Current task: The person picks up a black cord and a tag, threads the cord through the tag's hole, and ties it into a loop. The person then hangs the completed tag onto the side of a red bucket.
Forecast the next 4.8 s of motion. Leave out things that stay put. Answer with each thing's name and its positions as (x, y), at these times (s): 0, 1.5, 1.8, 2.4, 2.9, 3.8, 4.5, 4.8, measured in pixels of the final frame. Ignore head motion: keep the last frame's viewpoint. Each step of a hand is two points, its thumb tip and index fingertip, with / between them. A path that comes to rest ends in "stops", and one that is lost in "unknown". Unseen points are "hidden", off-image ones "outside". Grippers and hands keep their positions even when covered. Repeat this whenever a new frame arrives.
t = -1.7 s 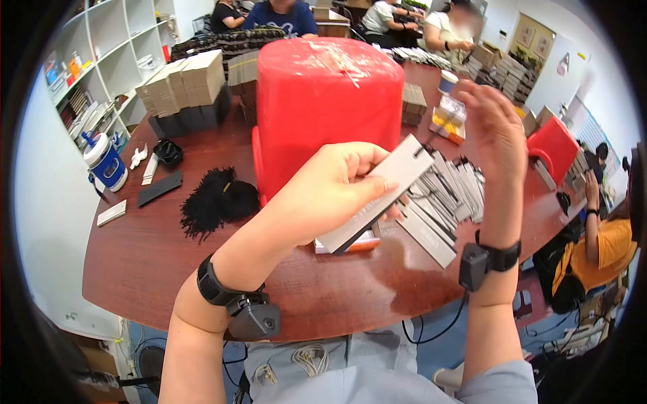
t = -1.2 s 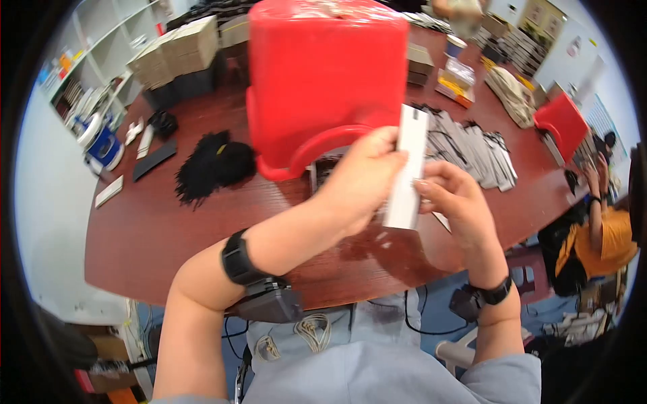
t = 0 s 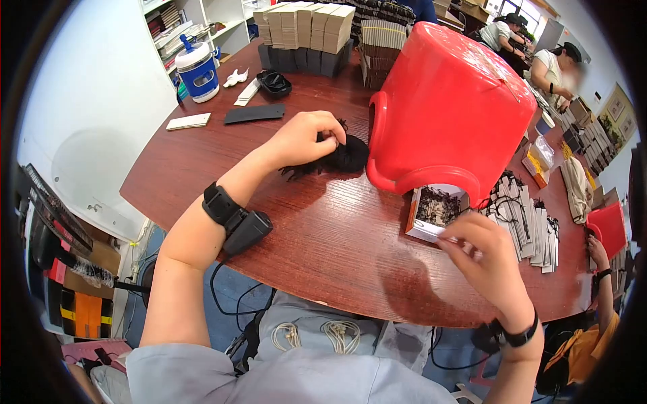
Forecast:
black cord: hidden (369, 233) (394, 216) (432, 169) (430, 191) (436, 201) (439, 202) (444, 210)
left hand: (331, 142)/(339, 140) (378, 177)/(366, 212) (385, 173)/(397, 181) (432, 178)/(443, 183) (425, 191)/(427, 194) (431, 207)/(432, 206) (434, 201)/(437, 199) (441, 214)/(444, 212)
right hand: (450, 245)/(450, 236) (397, 226)/(403, 227) (410, 246)/(416, 243) (454, 213)/(457, 206) (453, 201)/(454, 199) (459, 198)/(458, 195) (446, 211)/(445, 208) (455, 209)/(456, 194)

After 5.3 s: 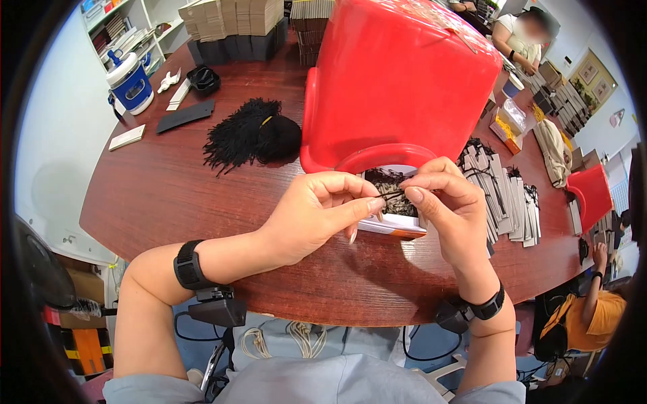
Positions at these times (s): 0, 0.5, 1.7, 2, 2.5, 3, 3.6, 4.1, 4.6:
black cord: (390, 194) (389, 194) (389, 219) (375, 218) (371, 205) (377, 232) (380, 214) (363, 217) (381, 205)
left hand: (376, 205)/(380, 200) (376, 207)/(380, 202) (381, 238)/(385, 241) (375, 240)/(377, 238) (361, 221)/(374, 205) (382, 225)/(389, 222) (369, 211)/(374, 211) (365, 221)/(372, 216) (369, 198)/(376, 203)
right hand: (410, 195)/(406, 185) (406, 195)/(397, 185) (399, 206)/(384, 204) (381, 222)/(378, 215) (401, 196)/(404, 188) (391, 205)/(377, 206) (406, 188)/(399, 182) (381, 215)/(386, 212) (392, 213)/(390, 201)

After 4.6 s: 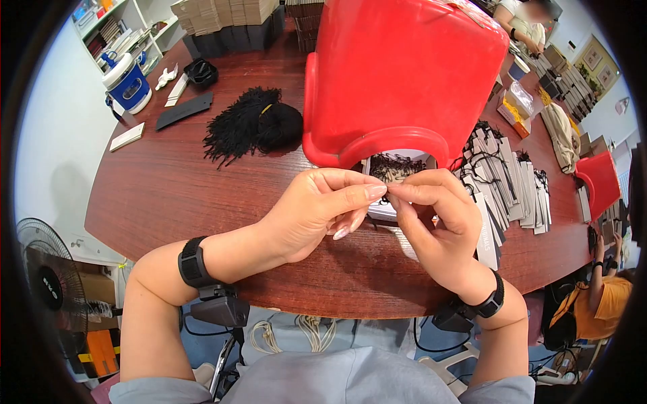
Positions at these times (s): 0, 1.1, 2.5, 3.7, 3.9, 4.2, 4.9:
black cord: (387, 192) (387, 196) (403, 161) (374, 197) (376, 196) (373, 206) (356, 213)
grey paper tag: (127, 136) (127, 136) (127, 136) (135, 132) (147, 107) (192, 107) (331, 39)
left hand: (374, 184)/(382, 191) (368, 196)/(373, 187) (349, 175)/(353, 167) (123, 136)/(124, 134) (139, 120)/(140, 110) (189, 118)/(193, 100) (320, 97)/(356, 7)
right hand: (399, 200)/(397, 188) (403, 190)/(385, 197) (452, 166)/(453, 165) (381, 196)/(385, 205) (383, 195)/(384, 203) (382, 204)/(379, 211) (373, 215)/(366, 220)

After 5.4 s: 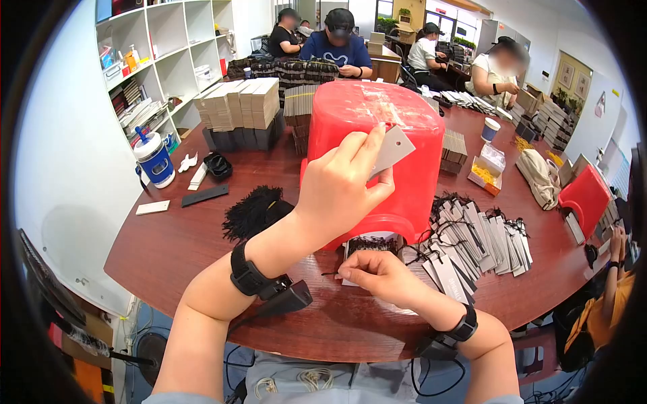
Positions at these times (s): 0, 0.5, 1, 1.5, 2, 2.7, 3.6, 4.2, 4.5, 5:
black cord: (332, 274) (401, 152) (408, 148) (413, 154) (406, 153) (423, 163) (421, 193) (422, 180) (418, 263) (420, 251)
grey paper tag: (384, 154) (373, 148) (372, 147) (377, 151) (376, 154) (373, 184) (378, 205) (418, 233) (441, 293) (447, 262)
black paper tag: hidden hidden hidden (372, 187) hidden hidden (348, 239) (432, 236) hidden hidden
left hand: (378, 171)/(382, 129) (384, 164)/(377, 131) (383, 166)/(376, 140) (379, 163)/(382, 155) (378, 163)/(385, 151) (371, 196)/(379, 183) (377, 213)/(382, 202) (425, 229)/(430, 209) (401, 194)/(397, 160) (306, 187)/(314, 163)
right hand: (344, 272)/(340, 276) (412, 162)/(405, 164) (416, 159)/(415, 157) (422, 162)/(421, 163) (403, 163)/(403, 159) (449, 132)/(437, 132) (516, 246)/(519, 220) (425, 251)/(425, 239) (451, 301)/(457, 290) (455, 271)/(452, 250)

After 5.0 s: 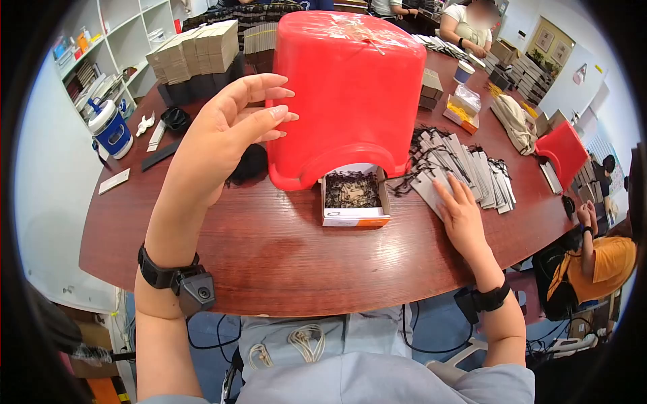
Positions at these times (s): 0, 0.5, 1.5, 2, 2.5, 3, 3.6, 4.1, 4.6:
grey paper tag: (114, 181) (114, 181) (126, 184) (160, 148) (165, 154) (276, 79) (365, 68) (363, 72) (358, 56)
left hand: (276, 106)/(284, 83) (230, 154)/(238, 137) (122, 197)/(122, 187) (154, 158)/(157, 148) (162, 165)/(159, 151) (269, 106)/(265, 68) (345, 100)/(341, 62) (345, 104)/(335, 68) (338, 94)/(334, 56)
right hand: (442, 206)/(437, 183) (455, 189)/(461, 161) (450, 206)/(459, 173) (454, 213)/(463, 178) (455, 218)/(463, 185) (442, 227)/(451, 193) unknown

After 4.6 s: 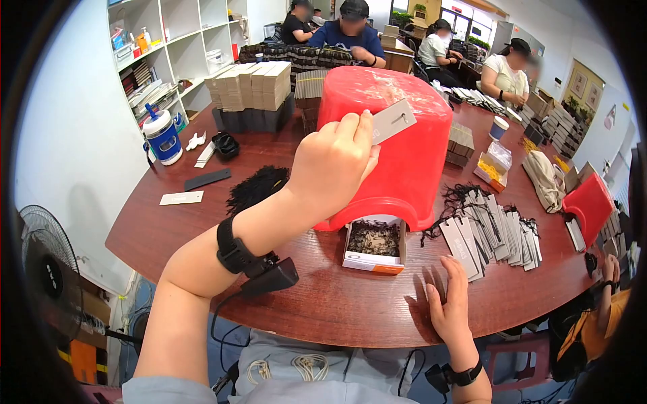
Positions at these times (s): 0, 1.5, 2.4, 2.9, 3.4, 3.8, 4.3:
grey paper tag: (382, 126) (390, 158) (390, 158) (390, 158) (390, 158) (390, 158) hidden
grey paper tag: (181, 198) (190, 176) (380, 132) (375, 142) (368, 138) (380, 135) (401, 147)
black paper tag: (207, 179) (207, 179) (412, 119) (407, 123) (394, 114) (401, 153) (401, 153)
left hand: (367, 153)/(366, 120) (189, 181)/(189, 172) (359, 154)/(363, 123) (354, 168)/(359, 131) (355, 163)/(356, 129) (366, 160)/(367, 125) (316, 153)/(310, 135)

